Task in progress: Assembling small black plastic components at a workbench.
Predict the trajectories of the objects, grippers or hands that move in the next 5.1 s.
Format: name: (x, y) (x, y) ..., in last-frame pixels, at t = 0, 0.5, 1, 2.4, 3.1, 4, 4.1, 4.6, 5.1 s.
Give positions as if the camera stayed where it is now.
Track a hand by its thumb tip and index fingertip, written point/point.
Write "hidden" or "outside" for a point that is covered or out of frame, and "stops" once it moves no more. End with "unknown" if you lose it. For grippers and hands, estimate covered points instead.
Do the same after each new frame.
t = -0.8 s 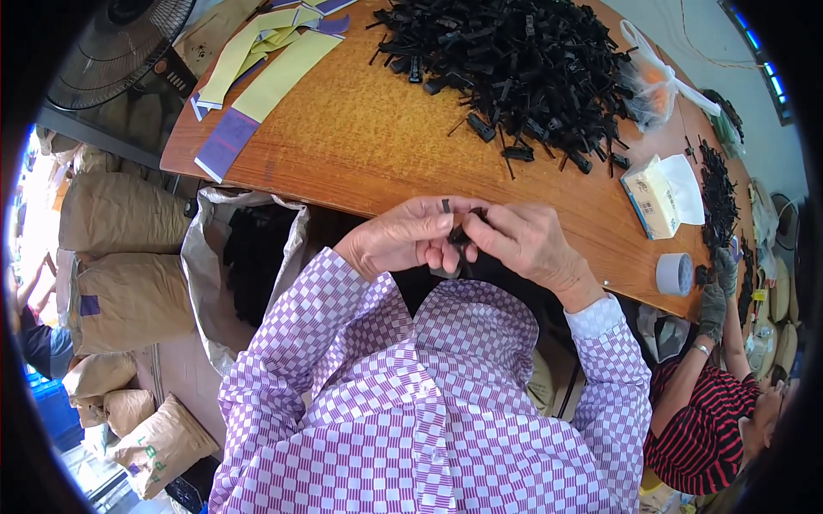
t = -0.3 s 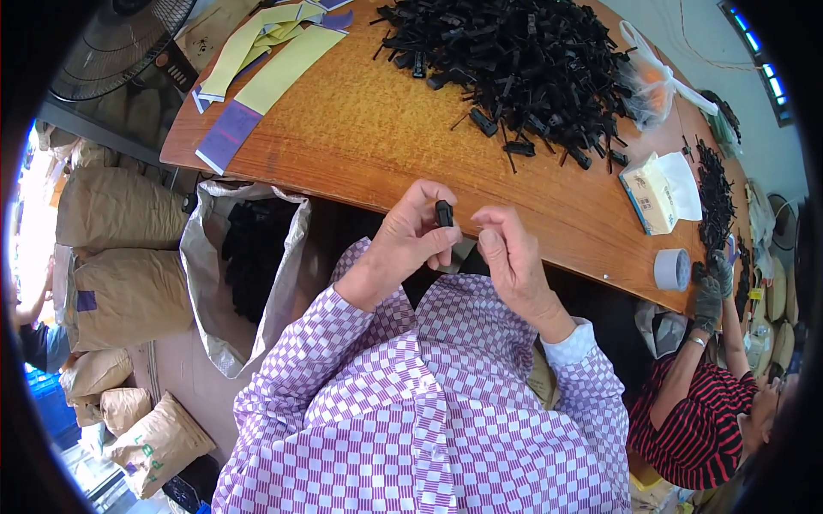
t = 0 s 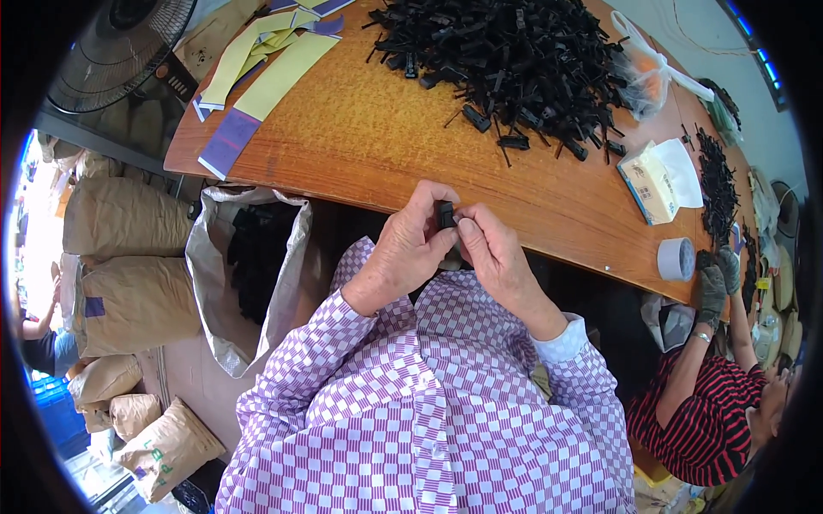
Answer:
small black plastic part: (445, 215) (453, 211) (427, 199) (473, 213) (435, 201) hidden hidden hidden hidden
small black plastic part: (513, 141) (513, 141) (513, 141) (513, 141) (513, 141) (519, 155) (519, 172) (497, 211) (438, 200)
left hand: (453, 230)/(450, 199) (453, 220)/(456, 194) (427, 198)/(435, 171) (467, 226)/(479, 195) (432, 211)/(440, 183) (459, 176)/(464, 172) (488, 165)/(505, 176) (489, 204)/(506, 194) (453, 216)/(445, 189)
right hand: (464, 221)/(456, 223) (460, 218)/(460, 225) (478, 210)/(470, 205) (499, 224)/(470, 205) (442, 201)/(428, 185) (533, 167)/(536, 151) (532, 182)/(533, 160) (513, 206)/(508, 181) (457, 211)/(451, 211)

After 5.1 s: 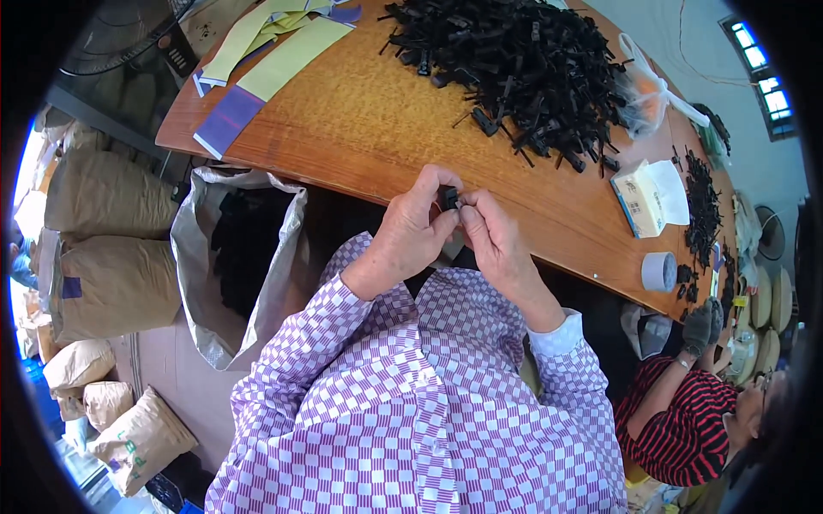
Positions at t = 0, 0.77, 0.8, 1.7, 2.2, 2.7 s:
small black plastic part: (447, 198) (473, 187) (476, 188) (476, 221) (447, 197) (449, 202)
left hand: (458, 215)/(454, 187) (472, 192)/(474, 173) (473, 189)/(476, 172) (479, 235)/(494, 205) (444, 207)/(457, 175) (442, 208)/(453, 187)
right hand: (466, 210)/(458, 210) (496, 203)/(484, 201) (500, 203)/(487, 201) (479, 217)/(471, 213) (462, 201)/(441, 191) (464, 197)/(458, 179)

